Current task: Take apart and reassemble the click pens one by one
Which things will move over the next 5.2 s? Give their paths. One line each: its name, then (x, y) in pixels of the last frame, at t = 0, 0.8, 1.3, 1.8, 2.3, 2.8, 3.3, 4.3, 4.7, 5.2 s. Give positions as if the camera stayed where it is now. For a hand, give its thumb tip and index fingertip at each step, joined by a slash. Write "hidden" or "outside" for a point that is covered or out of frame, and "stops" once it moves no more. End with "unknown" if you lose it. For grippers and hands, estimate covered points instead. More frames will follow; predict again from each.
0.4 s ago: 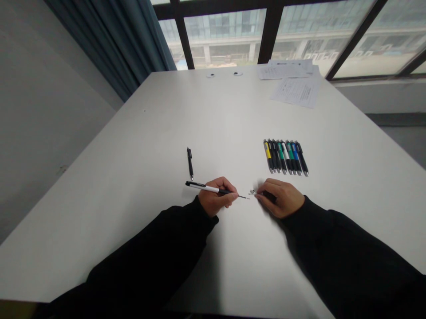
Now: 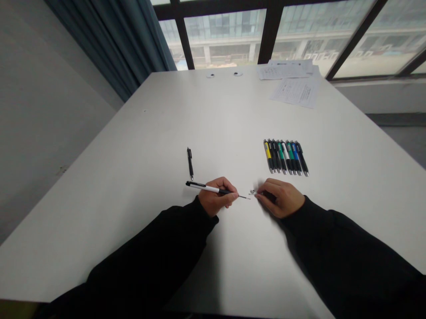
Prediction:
white click pen with black grip: (210, 189) (212, 188) (203, 184) (204, 184) (207, 184) (221, 194) (236, 188) (245, 193) stops
thin ink refill: (243, 197) (243, 196) (252, 198) (251, 195) (251, 194) (244, 191) hidden hidden hidden hidden
left hand: (239, 194)/(233, 194) (240, 195)/(234, 193) (228, 183)/(224, 187) (228, 184)/(225, 188) (230, 186)/(228, 189) (246, 203)/(248, 199) (225, 185)/(223, 187) (231, 192)/(231, 188) stops
right hand: (259, 196)/(259, 196) (255, 202)/(252, 201) (268, 199)/(271, 202) (266, 199)/(267, 198) (264, 198)/(266, 197) (250, 207)/(246, 199) (261, 198)/(261, 195) (267, 196)/(266, 195) stops

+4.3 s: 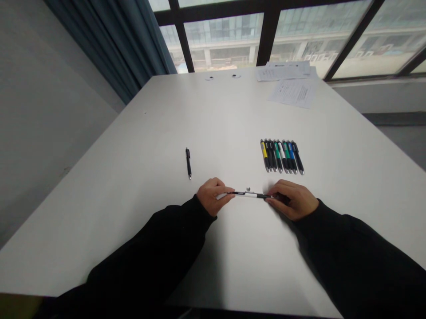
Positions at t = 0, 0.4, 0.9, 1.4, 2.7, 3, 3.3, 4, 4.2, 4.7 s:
white click pen with black grip: (248, 195) (248, 194) (248, 195) (249, 194) (247, 225) (243, 231) (242, 233) (243, 231) (245, 229) (246, 228)
thin ink refill: hidden hidden hidden hidden (251, 197) (256, 189) (267, 192) (276, 197) hidden hidden
left hand: (233, 194)/(234, 190) (233, 194)/(233, 188) (233, 194)/(233, 190) (232, 194)/(231, 190) (254, 229)/(250, 219) (246, 241)/(247, 228) (243, 241)/(244, 228) (250, 237)/(246, 225) (253, 235)/(249, 223) (254, 232)/(250, 221)
right hand: (270, 198)/(269, 196) (270, 198)/(269, 195) (271, 198)/(270, 196) (271, 198)/(271, 194) (260, 196)/(258, 198) (267, 196)/(266, 195) (285, 191)/(281, 189) (283, 190)/(283, 191) (266, 207)/(264, 205) (265, 208)/(266, 207)

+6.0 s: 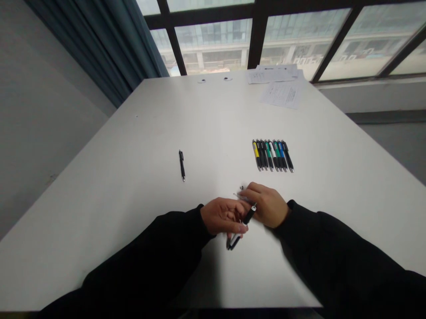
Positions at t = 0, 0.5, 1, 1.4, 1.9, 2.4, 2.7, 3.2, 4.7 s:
small pen spring: (243, 190) (247, 191) (251, 191) (255, 199) (255, 201) (255, 204) (255, 204) (253, 205) hidden
right hand: (242, 201)/(240, 199) (249, 199)/(244, 198) (255, 191)/(249, 192) (261, 193)/(259, 194) (258, 198)/(258, 199) (258, 202)/(256, 200) (258, 202)/(256, 200) (256, 210)/(252, 204) (250, 195)/(242, 185)

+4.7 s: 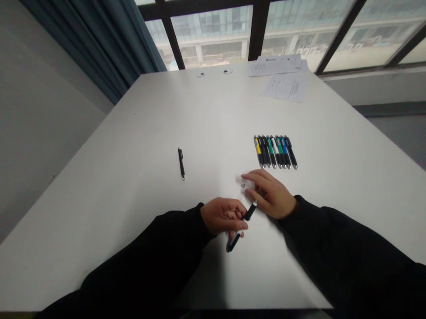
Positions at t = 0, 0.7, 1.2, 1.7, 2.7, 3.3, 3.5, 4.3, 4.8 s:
white click pen with black grip: (242, 227) (241, 226) (240, 227) (239, 228) (240, 227) (240, 226) (240, 226) (250, 200) (248, 202)
silver pen tip cone: (243, 185) (260, 194) (257, 201) (256, 208) (259, 206) (258, 205) (257, 204) hidden hidden
left hand: (249, 230)/(246, 221) (248, 229)/(244, 222) (249, 229)/(244, 223) (249, 226)/(244, 224) (250, 227)/(243, 222) (250, 227)/(243, 222) (250, 226)/(244, 220) (252, 216)/(247, 210) (253, 215)/(247, 209)
right hand: (251, 191)/(243, 181) (263, 196)/(260, 187) (259, 205)/(255, 195) (253, 206)/(259, 209) (253, 203)/(270, 213) (253, 201)/(270, 210) (252, 202)/(267, 210) (258, 168)/(251, 182) (252, 169)/(249, 190)

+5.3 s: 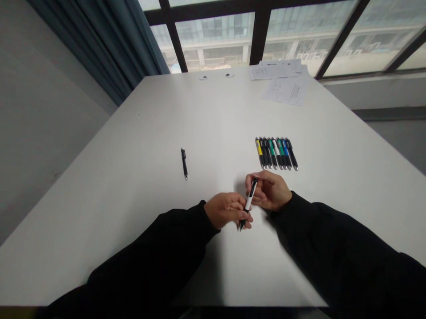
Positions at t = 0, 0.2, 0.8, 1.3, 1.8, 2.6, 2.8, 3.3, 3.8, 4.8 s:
white click pen with black grip: (249, 204) (243, 192) (236, 175) (252, 155) stops
black click pen: (184, 164) (184, 164) (184, 164) (184, 164) (184, 164) (184, 164) (184, 164) (229, 181) (231, 175) (231, 176)
left hand: (252, 216)/(246, 210) (247, 204)/(239, 200) (235, 184)/(231, 186) (237, 189)/(233, 191) (237, 190)/(234, 193) (216, 181)/(209, 181) (188, 168)/(177, 164) (217, 184)/(219, 182) (212, 178)/(207, 174) (208, 173)/(206, 178)
right hand: (253, 172)/(251, 188) (253, 176)/(249, 192) (241, 192)/(245, 195) (254, 171)/(258, 176) (257, 168)/(261, 175) (245, 185)/(252, 191) (246, 186)/(253, 193) (251, 182)/(251, 181) (252, 177)/(252, 180) (254, 173)/(258, 187)

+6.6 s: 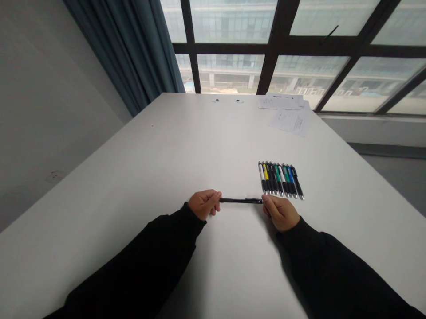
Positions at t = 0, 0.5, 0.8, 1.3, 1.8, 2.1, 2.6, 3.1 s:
black click pen: (240, 200) (248, 229) (223, 211) (219, 215) (219, 216) (220, 222) (218, 217) (218, 217)
left hand: (223, 194)/(222, 204) (248, 249)/(249, 239) (245, 222)/(233, 216) (239, 211)/(234, 230) (241, 212)/(235, 229) (243, 219)/(235, 229) (240, 213)/(237, 230) (239, 213)/(237, 229)
right hand: (263, 197)/(269, 216) (259, 204)/(260, 222) (246, 214)/(249, 236) (246, 213)/(249, 233) (247, 213)/(246, 230) (246, 212)/(249, 230) (245, 216)/(243, 225) (243, 222)/(244, 214)

